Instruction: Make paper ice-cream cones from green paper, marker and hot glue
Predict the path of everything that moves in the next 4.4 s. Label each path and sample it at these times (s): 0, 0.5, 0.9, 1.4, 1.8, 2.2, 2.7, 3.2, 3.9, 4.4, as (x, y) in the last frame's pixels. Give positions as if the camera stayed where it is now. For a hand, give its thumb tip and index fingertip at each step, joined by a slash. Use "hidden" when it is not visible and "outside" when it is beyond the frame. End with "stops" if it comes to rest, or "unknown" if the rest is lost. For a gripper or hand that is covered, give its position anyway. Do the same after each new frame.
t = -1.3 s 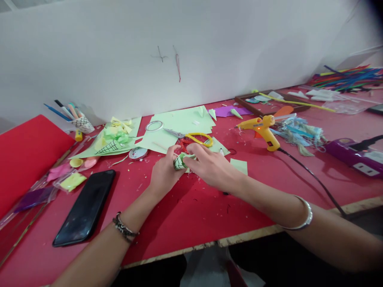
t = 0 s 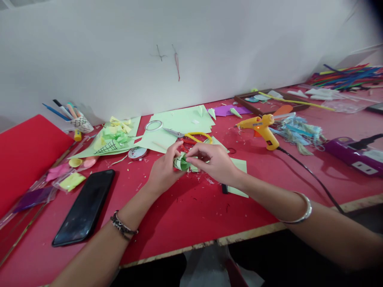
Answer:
green paper ice-cream cone with grid pattern: (181, 162) (179, 161) (181, 157) (186, 150) (186, 154) (186, 158) (186, 160) (187, 161) (187, 154) (190, 154)
left hand: (185, 165)/(181, 143) (191, 168)/(185, 144) (195, 171)/(188, 146) (172, 150)/(174, 146) (176, 152)/(177, 155) (178, 156)/(179, 157) (180, 160)/(181, 160) (181, 160)/(183, 161) (179, 156)/(177, 149) (185, 159)/(186, 158)
right hand: (188, 159)/(190, 161) (187, 167)/(183, 147) (182, 167)/(179, 162) (189, 157)/(185, 154) (188, 164)/(184, 158) (190, 152)/(186, 147) (189, 157)/(187, 153) (192, 154)/(189, 154) (186, 164)/(182, 149) (188, 162)/(183, 149)

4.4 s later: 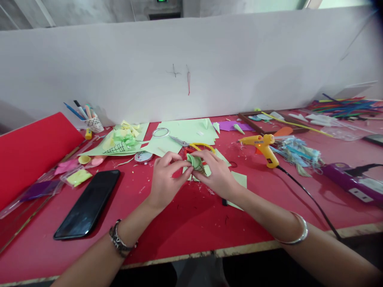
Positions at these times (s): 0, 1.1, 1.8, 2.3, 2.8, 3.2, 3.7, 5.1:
green paper ice-cream cone with grid pattern: (196, 163) (192, 166) (193, 165) (192, 166) (192, 165) (192, 164) (191, 169) (192, 172)
left hand: (191, 167)/(191, 166) (190, 169)/(189, 175) (189, 170)/(190, 173) (188, 168)/(187, 171) (187, 166)/(186, 169) (188, 166)/(188, 168) (188, 168)/(186, 165) (187, 171)/(188, 173)
right hand: (193, 171)/(190, 157) (195, 166)/(193, 161) (197, 166)/(193, 163) (198, 167)/(193, 163) (197, 166)/(194, 161) (193, 169)/(192, 161) (196, 167)/(190, 164) (197, 166)/(191, 168)

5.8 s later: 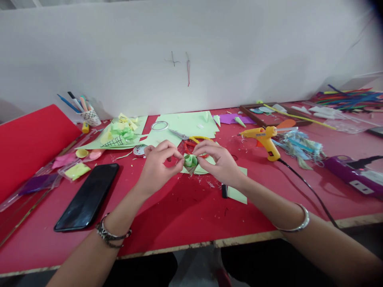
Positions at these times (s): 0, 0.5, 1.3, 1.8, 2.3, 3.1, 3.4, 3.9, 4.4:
left hand: (184, 159)/(182, 162) (192, 162)/(191, 163) (192, 158)/(193, 162) (191, 158)/(192, 162) (190, 158)/(191, 161) (188, 163)/(189, 166) stops
right hand: (199, 158)/(193, 159) (200, 156)/(202, 160) (199, 159)/(203, 162) (199, 158)/(199, 158) (198, 158)/(197, 158) stops

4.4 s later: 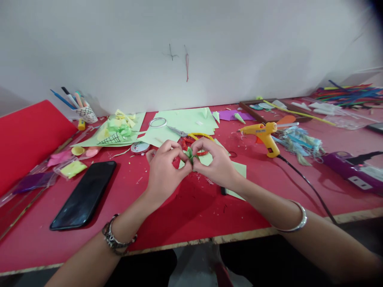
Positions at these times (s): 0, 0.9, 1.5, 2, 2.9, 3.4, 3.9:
left hand: (187, 161)/(186, 165) (186, 161)/(186, 163) (187, 160)/(189, 162) stops
right hand: (197, 160)/(195, 157) (198, 159)/(196, 156) (196, 158)/(196, 154) (195, 159)/(195, 152) (195, 154)/(191, 152) (194, 156)/(190, 155) (193, 156)/(187, 155)

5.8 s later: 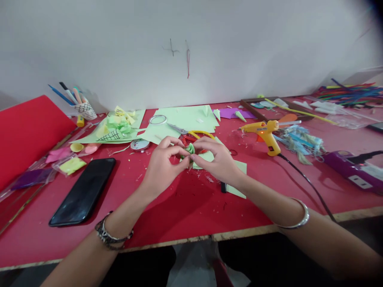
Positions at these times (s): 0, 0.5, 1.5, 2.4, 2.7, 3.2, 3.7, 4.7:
left hand: (188, 156)/(190, 160) (188, 157)/(188, 159) (190, 158)/(189, 161) (190, 159)/(188, 162) (190, 159)/(187, 162) (189, 157)/(186, 161) (189, 156)/(187, 160) (197, 165)/(196, 153)
right hand: (192, 156)/(189, 153) (192, 157)/(186, 154) (193, 157)/(188, 156) (196, 158)/(192, 160) (197, 158)/(193, 160) (197, 158)/(193, 161) (196, 155)/(191, 158) (199, 148)/(192, 148)

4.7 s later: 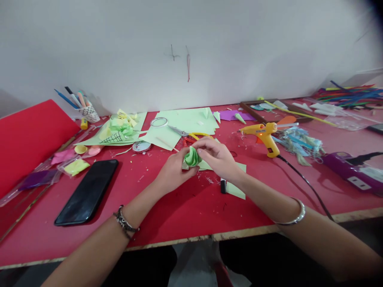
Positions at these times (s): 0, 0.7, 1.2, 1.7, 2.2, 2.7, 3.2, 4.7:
green paper ice-cream cone with grid pattern: (191, 158) (188, 161) (186, 161) (186, 160) (185, 159) (187, 159) (186, 160) (184, 152)
left hand: (197, 167)/(196, 154) (195, 166)/(191, 148) (192, 164)/(189, 156) (192, 163)/(190, 157) (197, 165)/(193, 160) (195, 165)/(191, 157) (193, 163)/(190, 160) (193, 161)/(187, 144)
right hand: (199, 150)/(192, 149) (196, 159)/(189, 154) (194, 161)/(192, 157) (195, 158)/(193, 155) (195, 160)/(187, 153) (197, 158)/(192, 154) (195, 159)/(191, 155) (189, 163)/(185, 144)

